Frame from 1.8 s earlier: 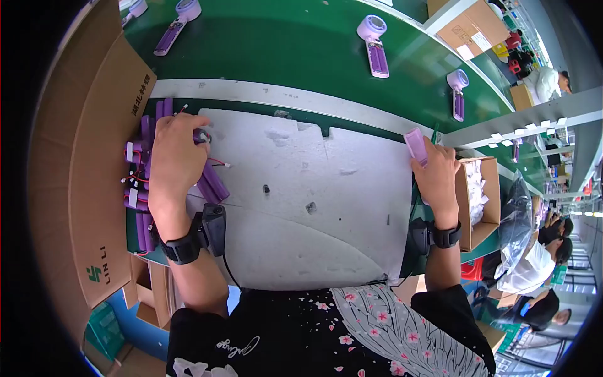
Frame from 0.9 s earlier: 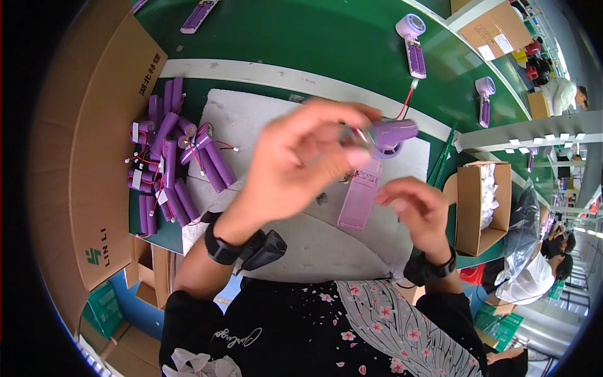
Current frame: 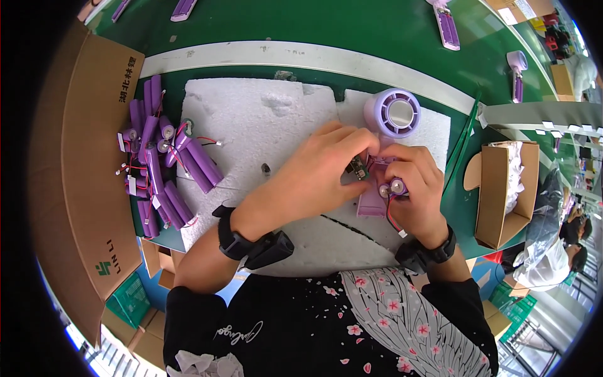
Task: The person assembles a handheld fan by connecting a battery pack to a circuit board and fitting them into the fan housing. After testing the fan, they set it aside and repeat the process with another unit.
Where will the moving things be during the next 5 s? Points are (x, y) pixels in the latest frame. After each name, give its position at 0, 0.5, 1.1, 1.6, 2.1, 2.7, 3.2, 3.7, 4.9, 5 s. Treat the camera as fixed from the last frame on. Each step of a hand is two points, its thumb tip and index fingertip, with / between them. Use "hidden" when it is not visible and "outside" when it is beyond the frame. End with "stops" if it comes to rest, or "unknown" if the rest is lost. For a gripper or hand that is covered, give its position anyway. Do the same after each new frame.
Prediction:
purple battery pack: (394, 188) (395, 182) (398, 181) (403, 187) (413, 186) (417, 188) (415, 186) (418, 184) hidden hidden
small green circuit board: (359, 168) (360, 164) (361, 159) (364, 163) (360, 161) (355, 157) (352, 156) (357, 160) (366, 153) (366, 153)
left hand: (365, 181)/(374, 147) (361, 181)/(371, 159) (365, 184)/(369, 166) (355, 180)/(372, 166) (359, 179)/(372, 166) (376, 166)/(370, 167) (367, 166)/(366, 164) (360, 173)/(367, 161) (354, 173)/(368, 149) (355, 170)/(370, 146)
right hand: (384, 169)/(394, 168) (383, 178)/(385, 168) (376, 181)/(385, 168) (383, 184)/(386, 169) (409, 171)/(408, 154) (389, 176)/(391, 168) (387, 169)/(386, 159) (384, 171)/(384, 161) (383, 181)/(379, 168) (383, 182)/(379, 168)

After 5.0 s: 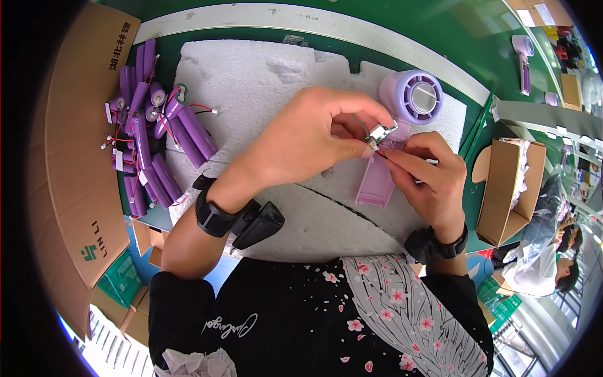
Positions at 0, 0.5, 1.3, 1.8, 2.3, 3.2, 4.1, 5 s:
purple battery pack: hidden hidden (422, 170) (423, 163) (425, 161) (434, 173) (436, 170) (430, 169)
small green circuit board: (380, 135) (383, 136) (394, 138) (399, 138) (401, 138) (400, 149) (400, 146) (397, 154)
left hand: (366, 152)/(384, 127) (366, 152)/(385, 129) (373, 145)/(397, 124) (372, 142)/(389, 130) (372, 141)/(391, 130) (374, 152)/(402, 128) (380, 152)/(397, 129) (382, 148)/(409, 144)
right hand: (393, 166)/(390, 152) (394, 165)/(391, 151) (393, 149)/(407, 125) (389, 150)/(402, 125) (391, 149)/(404, 123) (407, 160)/(414, 146) (411, 156)/(414, 139) (400, 157)/(417, 137)

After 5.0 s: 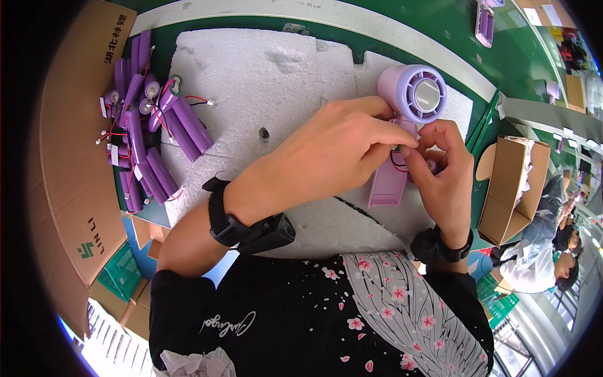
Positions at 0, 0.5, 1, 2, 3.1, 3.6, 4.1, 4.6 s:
lilac handheld fan housing: (403, 132) (388, 115) (389, 115) (388, 114) (386, 114) (387, 115) (386, 113) (382, 109)
purple battery pack: (433, 165) (408, 148) (411, 152) (412, 151) (414, 152) (414, 152) (408, 155) (408, 194)
small green circuit board: (399, 149) (382, 124) stops
left hand: (384, 143)/(413, 139) (361, 131)/(395, 122) (362, 129)/(394, 122) (363, 125)/(393, 117) (362, 128)/(391, 119) (361, 129)/(392, 120) (359, 127)/(391, 114) (358, 131)/(392, 111)
right hand: (403, 152)/(420, 132) (415, 174)/(408, 159) (423, 170)/(427, 159) (423, 167)/(427, 162) (442, 168)/(450, 161) (524, 163)/(528, 161) (401, 174)/(405, 139) (411, 230)/(394, 146)

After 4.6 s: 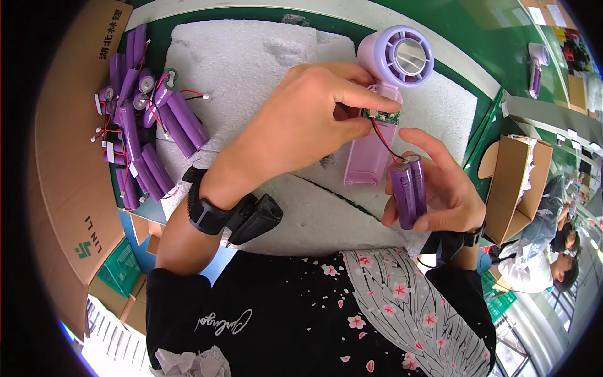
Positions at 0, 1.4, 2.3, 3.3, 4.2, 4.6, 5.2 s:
lilac handheld fan housing: (383, 102) (392, 105) (392, 102) (396, 87) outside stops
purple battery pack: (409, 191) (378, 161) (376, 151) (382, 126) outside stops
small green circuit board: (381, 115) (391, 121) (384, 116) (395, 99) hidden hidden hidden
purple battery pack: hidden hidden hidden hidden (181, 96) (232, 114) (398, 160)
left hand: (358, 124)/(393, 105) (362, 122)/(397, 107) (361, 147)/(400, 106) (367, 127)/(394, 87) (189, 102)/(191, 78) (242, 133)/(240, 102) outside
right hand: (411, 228)/(395, 141) (377, 190)/(387, 154) (368, 180)/(399, 160) (379, 147)/(394, 100) (334, 199)/(326, 182) (342, 181)/(349, 145) (406, 145)/(375, 137)

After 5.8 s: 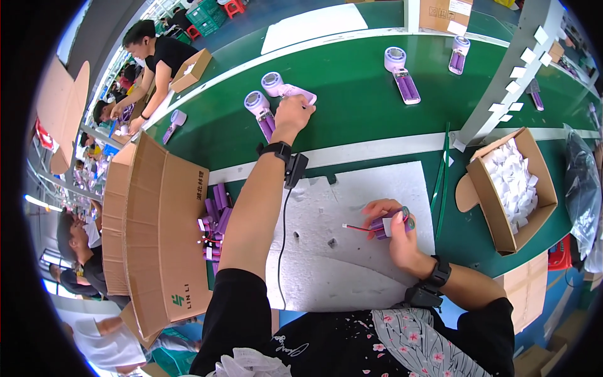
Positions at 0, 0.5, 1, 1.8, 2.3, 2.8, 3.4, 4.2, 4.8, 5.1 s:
lilac handheld fan housing: (287, 90) (381, 195) (383, 202) (372, 199) (376, 204) (378, 203) (379, 203) (373, 207) stops
purple battery pack: (390, 225) (425, 179) (410, 202) (400, 232) (398, 239) (395, 242) (397, 243) (404, 213) (413, 210) (416, 211)
small green circuit board: hidden (358, 202) (364, 216) (360, 220) (356, 219) (360, 221) (359, 212) stops
left hand: (311, 109)/(306, 106) (364, 240)/(362, 231) (367, 227)/(367, 212) (367, 233)/(371, 221) (370, 234)/(373, 218) (369, 239)/(377, 221) (370, 235)/(376, 224) (365, 235)/(369, 226) (379, 238)/(376, 227) (377, 232)/(375, 225)
right hand: (395, 210)/(372, 213) (413, 171)/(418, 163) (387, 212)/(404, 186) (383, 233)/(394, 223) (387, 230)/(392, 224) (386, 234)/(389, 227) (387, 238)/(390, 227) (404, 217)/(399, 184) (394, 225)/(387, 211) (394, 229)/(387, 213)

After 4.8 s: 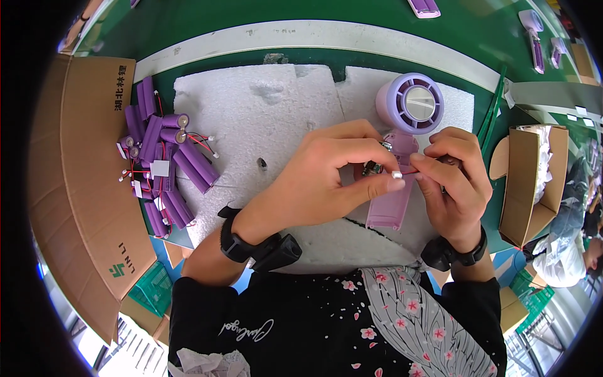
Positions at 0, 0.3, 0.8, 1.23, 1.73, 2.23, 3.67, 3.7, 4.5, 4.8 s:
purple battery pack: (449, 165) (450, 166) (438, 183) (438, 177) (446, 166) (439, 167) (440, 169) (440, 169) (427, 177) (426, 176)
small green circuit board: (376, 161) (376, 158) (373, 153) (374, 155) (374, 163) (377, 154) (382, 153) (383, 153) (396, 155) (400, 157)
left hand: (392, 191)/(390, 173) (392, 182)/(389, 169) (384, 168)/(386, 160) (386, 173)/(389, 165) (378, 181)/(396, 159) (374, 181)/(389, 142) (375, 180)/(386, 150) (375, 180)/(387, 150) (369, 167)/(398, 144) (372, 166)/(395, 142)
right hand: (411, 171)/(414, 156) (408, 175)/(413, 157) (401, 180)/(409, 160) (402, 175)/(405, 163) (404, 176)/(405, 163) (402, 181)/(400, 166) (402, 181)/(400, 167) (401, 181)/(400, 167) (400, 168)/(408, 140) (398, 167)/(409, 143)

